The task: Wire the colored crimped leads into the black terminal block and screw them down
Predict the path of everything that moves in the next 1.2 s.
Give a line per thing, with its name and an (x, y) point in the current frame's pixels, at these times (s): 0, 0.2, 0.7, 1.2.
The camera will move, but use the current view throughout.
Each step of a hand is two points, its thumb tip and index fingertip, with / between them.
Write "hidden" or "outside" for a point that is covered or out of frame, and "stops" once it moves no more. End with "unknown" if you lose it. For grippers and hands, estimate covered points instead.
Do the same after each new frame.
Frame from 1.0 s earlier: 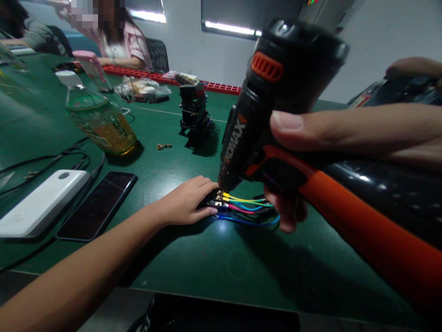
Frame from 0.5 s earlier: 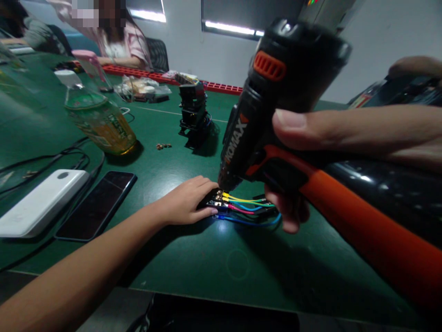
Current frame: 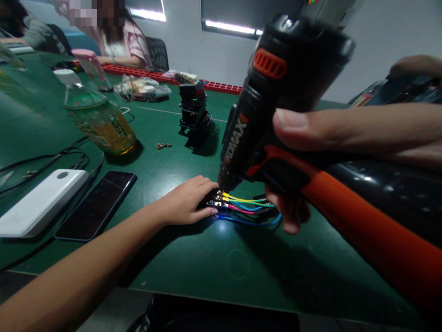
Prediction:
right hand: (303, 127)/(255, 164) (297, 133)/(250, 179) (297, 128)/(257, 188) (282, 118)/(246, 167)

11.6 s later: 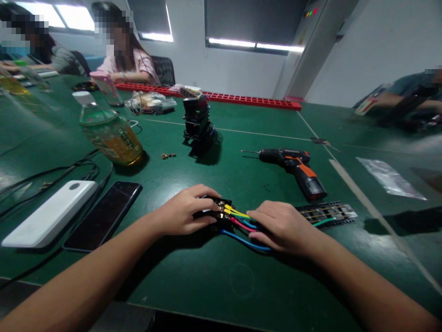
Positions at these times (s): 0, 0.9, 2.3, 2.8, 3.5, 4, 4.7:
blue lead with ring terminal: (254, 246) (254, 246) (283, 246) (287, 243) (287, 241) (289, 240) (289, 236)
left hand: (214, 219)/(219, 213) (215, 219)/(222, 214) (215, 218)/(222, 211) (216, 223)/(222, 210) (201, 174)/(196, 155) (183, 156)/(166, 139) (178, 161)/(158, 152)
right hand: (251, 234)/(249, 219) (252, 232)/(250, 216) (225, 264)/(227, 257) (228, 262)/(223, 248) (230, 267)/(220, 252) (231, 269)/(221, 255) (235, 279)/(231, 264)

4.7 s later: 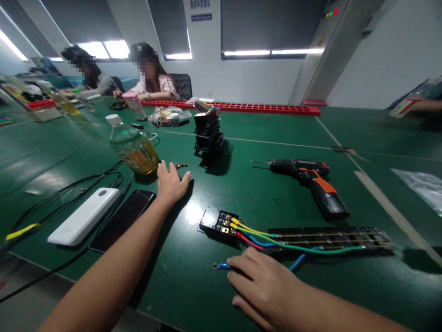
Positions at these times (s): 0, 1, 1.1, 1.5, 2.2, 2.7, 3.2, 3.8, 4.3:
left hand: (188, 173)/(172, 163) (191, 173)/(177, 167) (191, 174)/(176, 168) (191, 175)/(178, 169) (188, 181)/(187, 183) (197, 194)/(195, 196) (200, 198)/(197, 200) stops

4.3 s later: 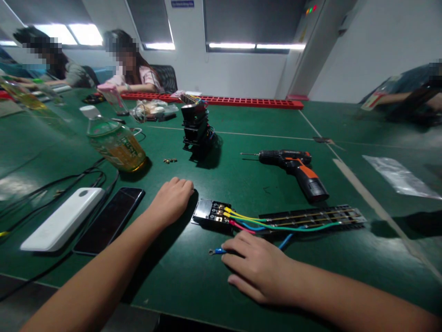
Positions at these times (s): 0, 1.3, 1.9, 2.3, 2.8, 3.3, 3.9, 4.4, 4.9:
blue lead with ring terminal: (285, 243) (285, 244) (285, 244) (285, 243) (284, 244) (285, 245) (226, 246) (229, 232) (231, 224)
small brass terminal screw: hidden hidden (195, 184) (196, 184) (194, 183) (198, 194) (202, 199) (205, 206) (208, 210)
left hand: (192, 192)/(190, 193) (194, 193)/(193, 192) (194, 186)/(192, 185) (195, 184)/(192, 183) (192, 188)/(194, 185) (196, 198)/(199, 194) (198, 202)/(204, 197) (202, 206)/(205, 205) (205, 211)/(209, 209)
right hand: (230, 283)/(224, 265) (230, 283)/(226, 266) (234, 270)/(222, 261) (232, 265)/(224, 258) (230, 261)/(226, 257) (227, 262)/(233, 265) (231, 253)/(237, 260) (235, 240)/(239, 245) (236, 231)/(239, 234)

